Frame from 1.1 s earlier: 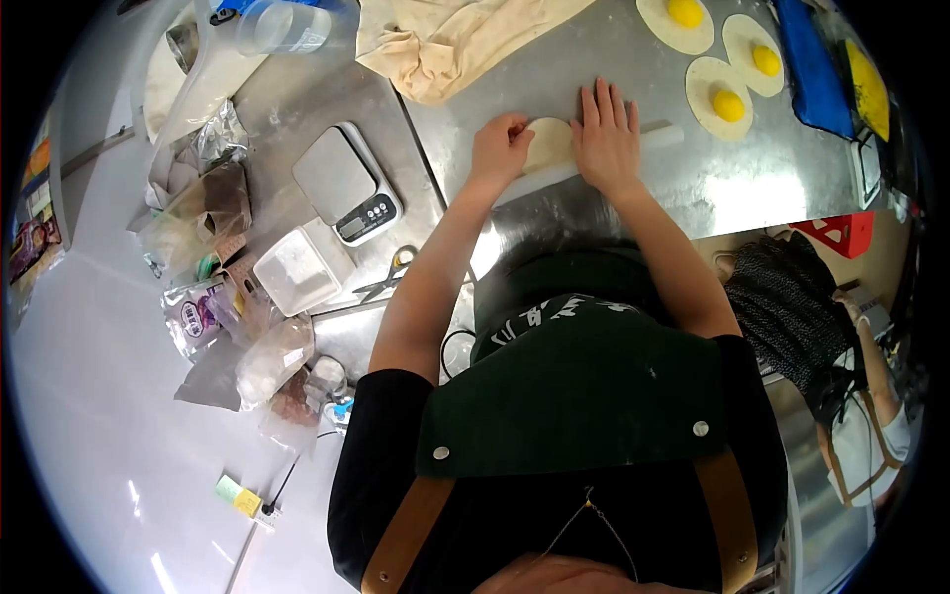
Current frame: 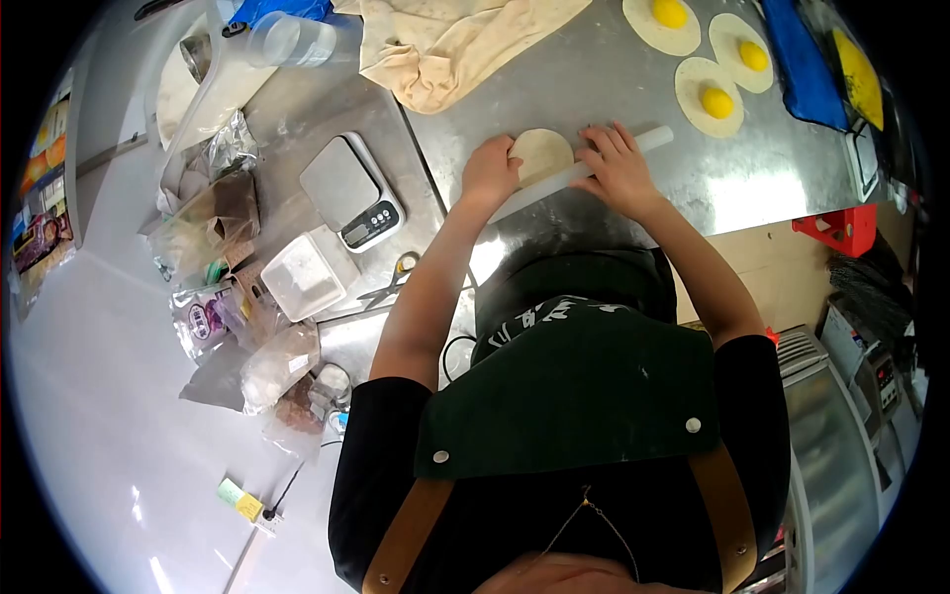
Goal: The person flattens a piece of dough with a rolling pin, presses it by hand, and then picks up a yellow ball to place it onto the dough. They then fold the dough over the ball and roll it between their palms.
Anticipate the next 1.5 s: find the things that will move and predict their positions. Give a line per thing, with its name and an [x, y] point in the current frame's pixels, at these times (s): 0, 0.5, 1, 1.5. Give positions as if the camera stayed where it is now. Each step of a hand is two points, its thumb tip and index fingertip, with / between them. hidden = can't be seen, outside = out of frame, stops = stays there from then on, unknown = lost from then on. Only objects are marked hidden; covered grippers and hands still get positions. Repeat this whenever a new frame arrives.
left hand: [517, 161]/[512, 153] [522, 139]/[518, 129] [533, 146]/[527, 136] [518, 170]/[510, 163]
right hand: [584, 174]/[583, 153] [562, 128]/[574, 96] [570, 161]/[579, 123] [593, 186]/[588, 165]

